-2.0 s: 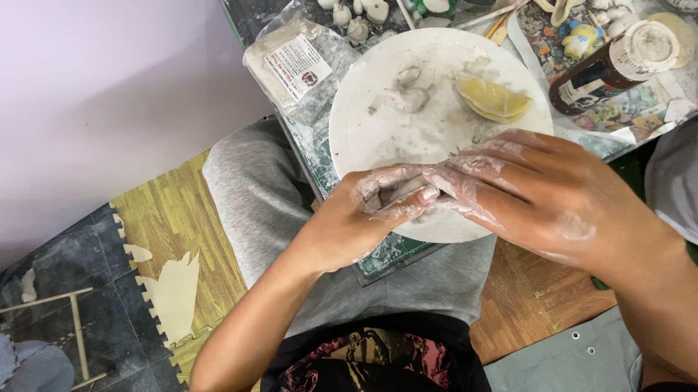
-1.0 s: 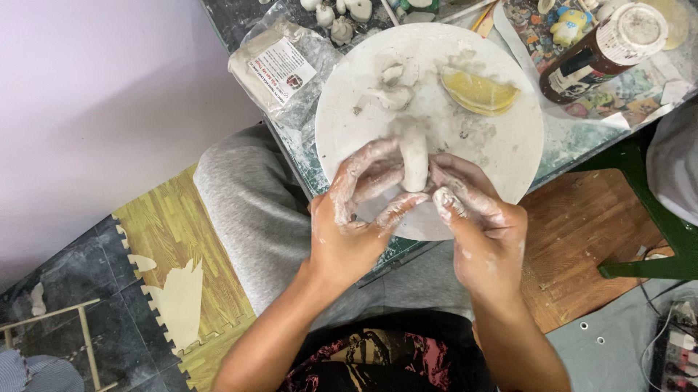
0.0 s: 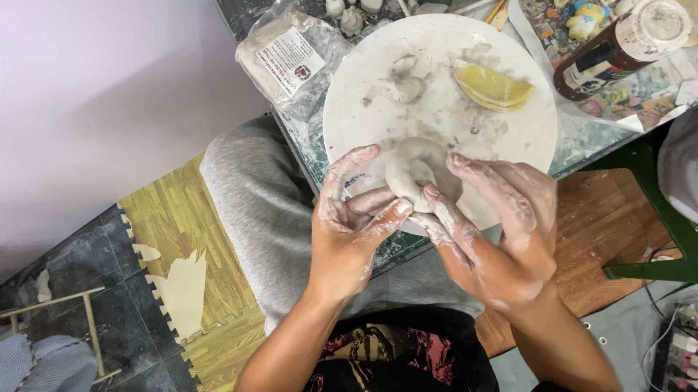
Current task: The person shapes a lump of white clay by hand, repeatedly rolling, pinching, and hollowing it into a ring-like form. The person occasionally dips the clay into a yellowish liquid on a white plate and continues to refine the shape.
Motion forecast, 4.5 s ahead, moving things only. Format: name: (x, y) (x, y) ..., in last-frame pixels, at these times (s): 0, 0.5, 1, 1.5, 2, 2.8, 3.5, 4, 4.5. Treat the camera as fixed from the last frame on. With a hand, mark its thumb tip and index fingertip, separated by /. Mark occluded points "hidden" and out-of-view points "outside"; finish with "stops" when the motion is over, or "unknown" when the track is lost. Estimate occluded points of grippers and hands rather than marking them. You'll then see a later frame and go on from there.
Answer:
white clay ring: (420, 174) (416, 175) (421, 181) (427, 186) (434, 191) (448, 197) (455, 192) (443, 198) (447, 204)
left hand: (406, 209)/(378, 153) (410, 210)/(380, 162) (409, 217)/(385, 164) (410, 228)/(385, 172) (414, 237)/(392, 179) (394, 226)/(392, 190) (423, 221)/(434, 199) (438, 220)/(429, 223) (415, 224)/(414, 201)
right hand: (424, 211)/(433, 196) (442, 210)/(447, 203) (438, 209)/(448, 198) (423, 228)/(429, 231) (442, 235)/(447, 241) (474, 223)/(482, 188) (461, 236)/(493, 187) (449, 245)/(479, 199) (450, 249)/(493, 203)

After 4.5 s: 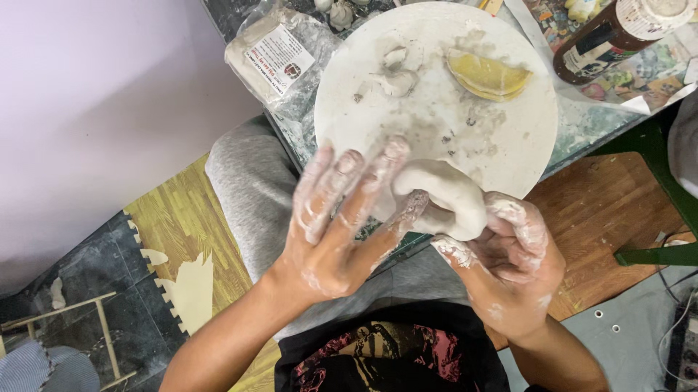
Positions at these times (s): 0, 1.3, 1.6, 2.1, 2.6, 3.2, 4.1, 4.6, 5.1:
white clay ring: (440, 199) (436, 195) (441, 188) (438, 189) (443, 174) (444, 163) (436, 175) (437, 178) (439, 171)
left hand: (408, 221)/(404, 198) (397, 247)/(399, 240) (401, 216)/(404, 185) (411, 213)/(420, 180) (411, 195)/(428, 170) (414, 178)/(415, 138) (399, 183)/(398, 162) (399, 180)/(405, 151) (404, 180)/(409, 147)
right hand: (445, 245)/(486, 196) (472, 221)/(456, 175) (480, 185)/(467, 159) (460, 209)/(437, 166) (459, 192)/(448, 163) (452, 184)/(457, 136) (453, 180)/(451, 142) (468, 175)/(468, 127) (457, 195)/(459, 152)

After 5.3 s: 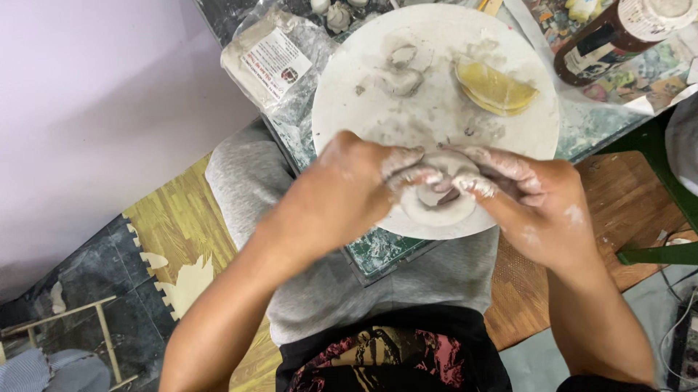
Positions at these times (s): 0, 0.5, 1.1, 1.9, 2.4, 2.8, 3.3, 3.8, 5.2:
white clay ring: (438, 189) (439, 175) (441, 170) (434, 182) (436, 187) (438, 196) (439, 209) (436, 216) (437, 221)
left hand: (404, 174)/(413, 169) (407, 189)/(414, 148) (404, 170)/(402, 152) (396, 171)/(394, 165) (405, 186)/(402, 150) (414, 221)/(422, 179) (419, 237)/(417, 188) (414, 241)/(407, 196) (419, 239)/(420, 205)
right hand: (470, 190)/(467, 154) (490, 194)/(486, 144) (457, 200)/(488, 137) (481, 185)/(478, 161) (467, 178)/(469, 158) (459, 201)/(460, 168) (455, 227)/(446, 180) (465, 237)/(463, 196) (438, 231)/(446, 173)

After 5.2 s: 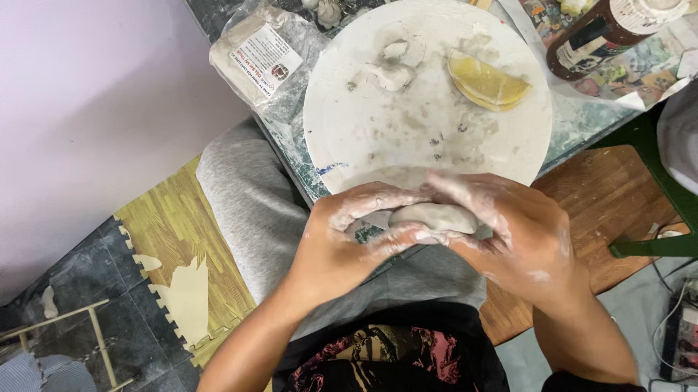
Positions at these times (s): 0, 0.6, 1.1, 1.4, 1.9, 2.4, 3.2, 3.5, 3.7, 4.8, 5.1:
white clay ring: (433, 219) (434, 219) (435, 220) (435, 224) (443, 233) (437, 232) (433, 232) (423, 232) (440, 236) (413, 226) (367, 155)
left hand: (415, 237)/(416, 203) (412, 221)/(413, 187) (399, 213)/(422, 204) (418, 225)/(417, 218) (401, 220)/(433, 219) (412, 234)/(424, 231) (423, 229)/(436, 226) (427, 262)/(430, 225) (414, 249)/(430, 230) (407, 220)/(407, 229) (345, 195)/(353, 188)
right hand: (434, 229)/(442, 170) (434, 233)/(447, 183) (441, 235)/(452, 181) (448, 234)/(459, 182) (450, 243)/(464, 199) (456, 243)/(453, 195) (441, 253)/(448, 206) (426, 261)/(437, 209) (430, 278)/(446, 197) (417, 234)/(413, 194) (479, 122)/(487, 84)

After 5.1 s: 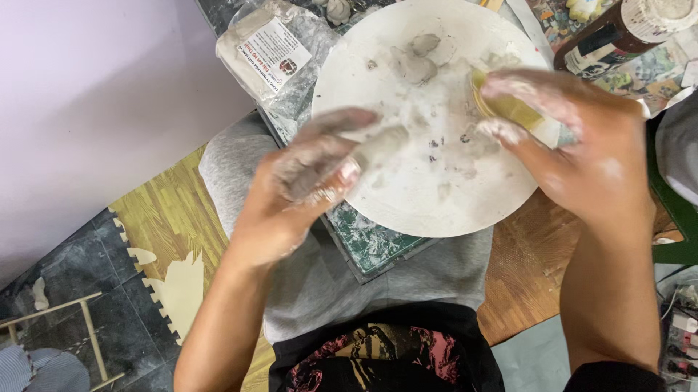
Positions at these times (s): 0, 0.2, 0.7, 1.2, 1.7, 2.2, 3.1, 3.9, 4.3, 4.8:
white clay ring: (377, 148) (367, 119) (412, 155) (413, 161) (413, 161) (413, 161) (409, 151) (425, 161) (432, 173) (447, 156)
small white clay piece: (424, 44) (424, 44) (426, 44) (467, 125) (497, 114) (497, 131) (497, 160) (484, 173) (501, 180) (511, 176)
left hand: (355, 187)/(363, 180) (350, 167)/(354, 141) (424, 203)/(424, 175) (434, 162)/(448, 108) (458, 124)/(477, 102) (436, 114)/(473, 81) (392, 200)/(406, 162) (398, 190)/(422, 168) (427, 225)/(445, 183) (441, 210)/(443, 168)
right hand: (487, 120)/(496, 82) (473, 127)/(468, 100) (440, 54)/(437, 38) (477, 121)/(479, 113) (496, 122)/(502, 110) (512, 145)/(524, 112) (495, 175)/(497, 148) (489, 183)/(486, 163) (504, 191)/(505, 173) (507, 193)/(514, 166)

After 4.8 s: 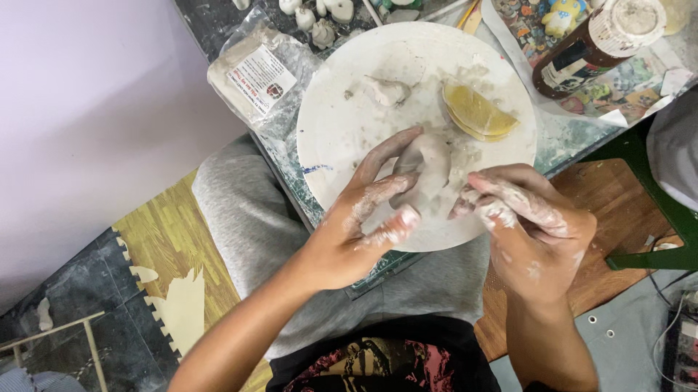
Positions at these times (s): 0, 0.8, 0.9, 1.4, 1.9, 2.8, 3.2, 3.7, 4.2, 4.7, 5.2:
white clay ring: (423, 172) (420, 169) (420, 177) (430, 193) (439, 216) (419, 214) (422, 202) (440, 213) (438, 236) (445, 244) (455, 234)
left hand: (417, 225)/(421, 184) (425, 208)/(434, 195) (425, 205)/(434, 195) (425, 222)/(435, 223) (417, 236)/(437, 205) (402, 243)/(419, 200) (414, 232)/(416, 182) (418, 227)/(435, 202) (417, 235)/(434, 218) (427, 240)/(446, 224) (419, 259)/(432, 223)
right hand: (485, 206)/(490, 180) (440, 212)/(462, 180) (440, 213)/(460, 181) (430, 232)/(445, 175) (452, 238)/(440, 183) (434, 235)/(428, 196) (442, 221)/(444, 182) (449, 230)/(454, 192) (452, 256)/(456, 206) (460, 271)/(471, 217) (463, 251)/(476, 207)

